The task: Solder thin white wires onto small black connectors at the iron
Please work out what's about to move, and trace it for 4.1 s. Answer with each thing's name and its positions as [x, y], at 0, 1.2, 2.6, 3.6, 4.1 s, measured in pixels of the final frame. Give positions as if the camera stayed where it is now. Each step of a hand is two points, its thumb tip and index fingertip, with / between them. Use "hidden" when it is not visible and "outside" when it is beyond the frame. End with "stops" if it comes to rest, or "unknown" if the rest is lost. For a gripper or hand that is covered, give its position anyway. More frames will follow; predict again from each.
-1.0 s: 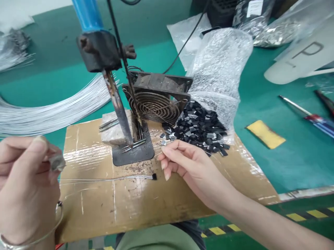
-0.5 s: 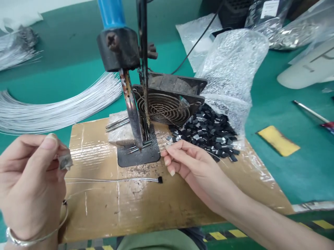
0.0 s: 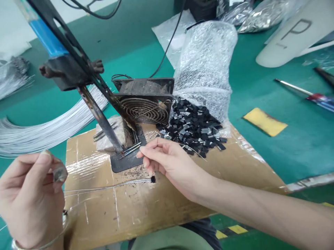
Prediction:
thin solder wire: [170, 142] [181, 126] hidden hidden hidden
small grey wad: [60, 174] [67, 165] [63, 176] [69, 175] [78, 179]
short thin metal rod: [131, 149] [131, 149] [133, 147] [139, 151] [136, 164]
left hand: [57, 159]/[49, 164] [67, 149]/[63, 155] [61, 158]/[58, 164] [67, 158]/[64, 161] [87, 173]/[83, 168]
right hand: [136, 146]/[145, 156] [148, 127]/[151, 138] [143, 142]/[140, 142] [142, 153]/[141, 151] [149, 164]/[152, 172]

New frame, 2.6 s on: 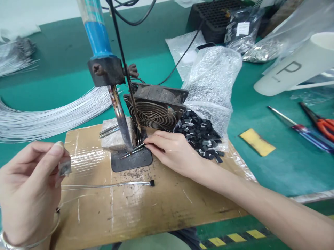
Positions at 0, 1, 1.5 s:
small grey wad: [65, 167] [70, 167] [82, 173]
short thin metal rod: [137, 148] [142, 152] [141, 165]
left hand: [65, 149]/[62, 154] [71, 150]/[67, 152] [92, 167]/[88, 162]
right hand: [147, 144]/[144, 144] [145, 154]/[144, 153] [154, 167]/[157, 175]

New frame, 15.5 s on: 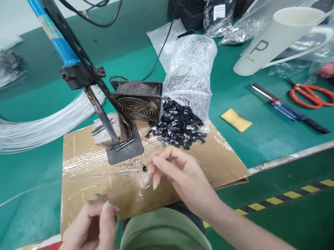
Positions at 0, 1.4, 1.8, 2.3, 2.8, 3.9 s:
thin solder wire: [163, 150] [157, 130] [153, 131] [152, 131] hidden [152, 133]
left hand: [106, 202]/[110, 216] [113, 193]/[116, 203] [113, 192]/[116, 203] unknown
right hand: [152, 159]/[157, 171] [117, 131]/[131, 140] [117, 140]/[131, 140] [115, 139]/[132, 139] unknown

